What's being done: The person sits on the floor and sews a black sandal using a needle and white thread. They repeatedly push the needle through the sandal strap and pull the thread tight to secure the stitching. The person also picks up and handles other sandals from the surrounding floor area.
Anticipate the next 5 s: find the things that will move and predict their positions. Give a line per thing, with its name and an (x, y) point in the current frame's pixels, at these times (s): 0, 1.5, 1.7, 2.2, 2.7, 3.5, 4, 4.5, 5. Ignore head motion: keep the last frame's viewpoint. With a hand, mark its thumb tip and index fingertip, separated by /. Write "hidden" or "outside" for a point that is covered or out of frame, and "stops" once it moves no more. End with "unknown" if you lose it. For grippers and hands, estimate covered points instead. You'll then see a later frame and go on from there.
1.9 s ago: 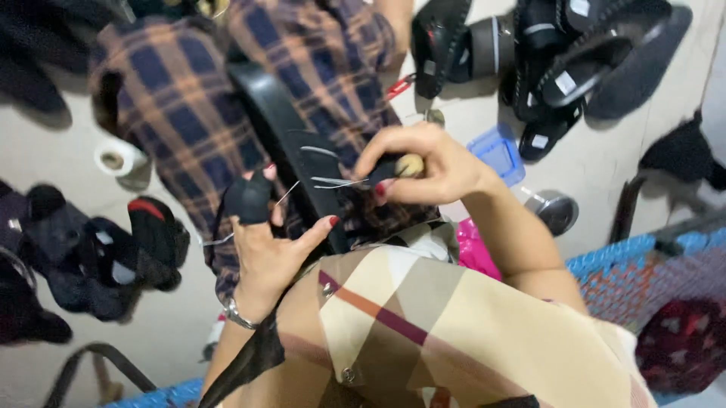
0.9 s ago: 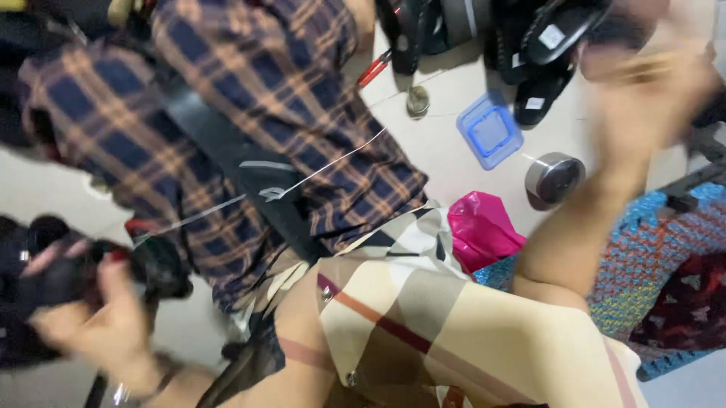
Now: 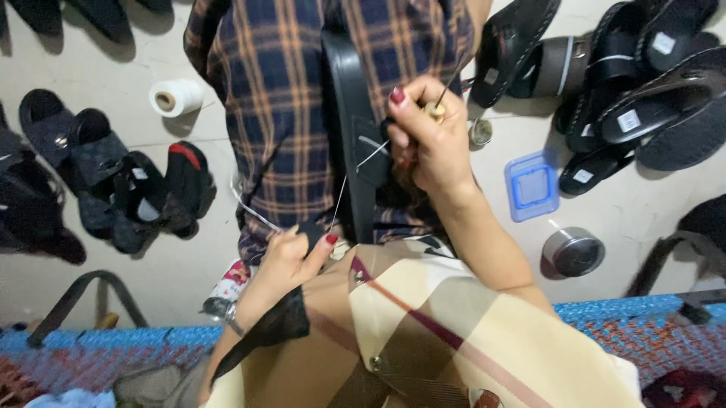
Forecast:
black sandal with white-striped strap: (356, 142) (352, 117) (351, 118) (360, 131) (350, 129) (359, 130) stops
wooden-handled sewing awl: (436, 110) (384, 148) (392, 150) (391, 158) (428, 189) (449, 163) (475, 164) (643, 114) (448, 142)
length of white thread: (363, 162) (364, 160) (345, 166) (349, 166) (364, 167) (376, 157) (376, 155) (373, 162) (379, 161)
left hand: (328, 241)/(297, 261) (364, 210)/(338, 92) (343, 179)/(309, 151) (368, 193)/(347, 169) (343, 191)/(305, 142) (357, 182)/(334, 145) (315, 189)/(256, 145) (374, 189)/(330, 128) (379, 188)/(334, 126)
right hand: (396, 96)/(409, 110) (378, 167)/(370, 139) (384, 162)/(393, 147) (396, 164)/(384, 147) (402, 196)/(396, 186) (406, 184)/(409, 163) (419, 183)/(441, 142) (541, 142)/(563, 117) (430, 163)/(443, 131)

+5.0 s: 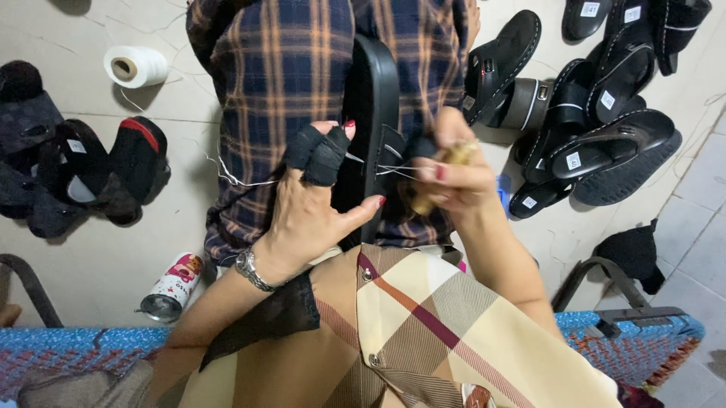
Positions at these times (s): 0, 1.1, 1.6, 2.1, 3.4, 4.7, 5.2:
wooden-handled sewing awl: (456, 159) (438, 194) (447, 132) (433, 165) (405, 160) (440, 189) (698, 187)
length of white thread: (386, 169) (377, 170) (374, 161) (361, 166) (353, 180) (390, 165) (389, 172)
left hand: (378, 195)/(348, 129) (328, 211)/(300, 207) (346, 218)/(305, 236) (92, 187)/(9, 160) (333, 198)/(316, 154) (370, 200)/(351, 141) (200, 132)/(175, 124)
right hand: (436, 177)/(451, 147) (409, 198)/(410, 166) (407, 117)/(407, 127) (440, 174)/(411, 151) (401, 176)/(410, 167) (441, 187)/(434, 167) (578, 166)/(574, 183)

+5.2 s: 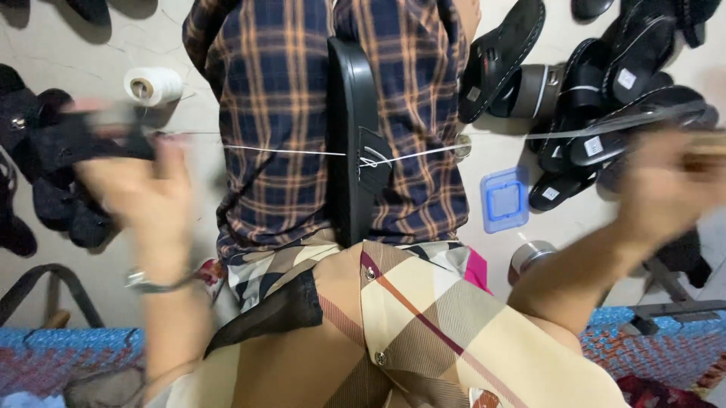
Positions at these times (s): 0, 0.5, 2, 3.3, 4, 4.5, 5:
black sandal with white-striped strap: (356, 142) (356, 142) (361, 130) (361, 138) (366, 127) (361, 136) (359, 138)
wooden-handled sewing awl: (698, 153) (434, 106) (410, 147) (396, 146) (495, 187) (467, 167) (452, 149)
length of white thread: (369, 161) (372, 151) (367, 152) (348, 167) (380, 146) (379, 155) (370, 145)
left hand: (190, 134)/(166, 128) (341, 176)/(322, 140) (362, 205)/(342, 90) (332, 180)/(324, 179) (364, 181)/(331, 137) (381, 185)/(330, 119) (237, 146)/(196, 144)
right hand: (567, 141)/(564, 159) (405, 125)/(402, 132) (410, 165)/(377, 139) (400, 155)/(396, 138) (473, 209)/(463, 166) (437, 190)/(426, 167) (674, 93)/(703, 90)

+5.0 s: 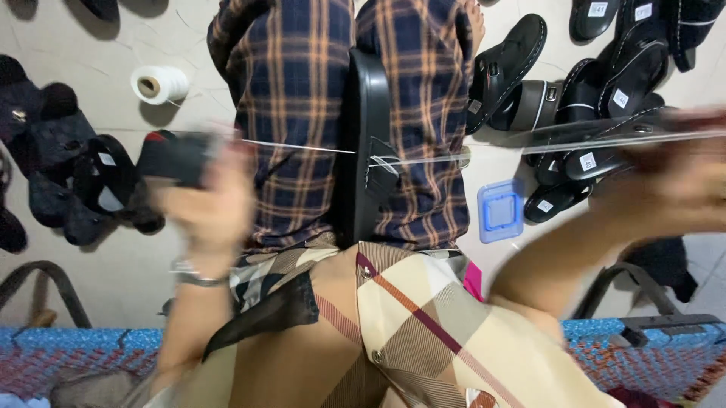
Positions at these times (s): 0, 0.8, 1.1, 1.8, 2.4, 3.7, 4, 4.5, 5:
wooden-handled sewing awl: (455, 167) (431, 137) (453, 124) (425, 156) (419, 162) (464, 193) (458, 182) (447, 183) (450, 160)
length of white thread: (377, 160) (351, 159) (376, 164) (373, 163) (372, 162) (379, 164) (379, 167) (389, 162) (373, 156)
left hand: (246, 154)/(206, 151) (344, 185)/(307, 187) (310, 238)/(305, 254) (367, 207)/(352, 85) (371, 209)/(333, 130) (355, 201)/(319, 141) (373, 197)/(341, 129) (374, 202)/(338, 137) (161, 135)/(111, 127)
right hand: (656, 126)/(682, 125) (395, 139)/(394, 142) (424, 126)/(429, 116) (425, 171)/(389, 148) (426, 189)/(386, 154) (423, 207)/(447, 165) (408, 187)/(427, 166) (442, 175)/(434, 164) unknown

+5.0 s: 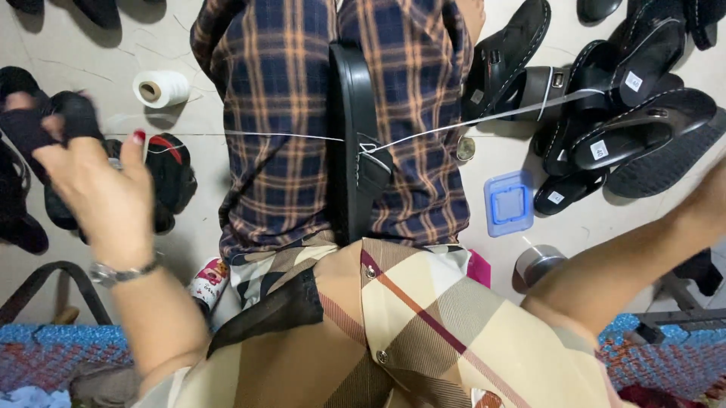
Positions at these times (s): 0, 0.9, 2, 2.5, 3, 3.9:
black sandal with white-striped strap: (358, 142) (358, 142) (358, 134) (363, 138) (363, 137) (352, 112)
wooden-handled sewing awl: (439, 147) (441, 92) (382, 135) (385, 133) (455, 146) outside
length of white thread: (368, 147) (366, 144) (347, 144) (344, 141) (366, 135) (368, 135)
left hand: (151, 134)/(100, 128) (301, 239)/(286, 259) (357, 183)/(323, 72) (352, 167)/(341, 149) (339, 182)/(284, 107) (173, 122)/(136, 133)

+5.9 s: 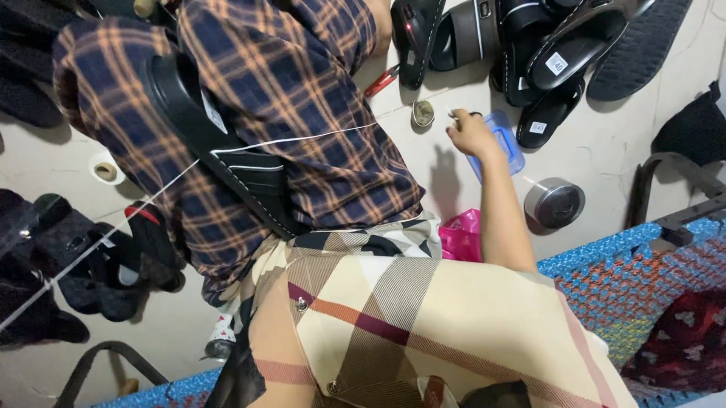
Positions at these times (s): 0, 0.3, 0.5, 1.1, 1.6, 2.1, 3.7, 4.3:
black sandal with white-striped strap: (221, 147) (221, 147) (221, 147) (221, 147) (228, 143) (209, 130) (238, 134) (243, 139)
wooden-handled sewing awl: (456, 118) (426, 113) (438, 119) (339, 116) (296, 124) (241, 131) (342, 134) (320, 126)
length of white thread: hidden (224, 152) (218, 165) (296, 172) (233, 146) hidden (254, 142) (252, 137)
right hand: (446, 130)/(449, 114) (429, 119)/(426, 106) (434, 125)/(436, 117) (346, 120)/(300, 109) (303, 130)/(250, 132) (242, 140)/(207, 122) (344, 137)/(309, 121) (303, 146)/(278, 94)

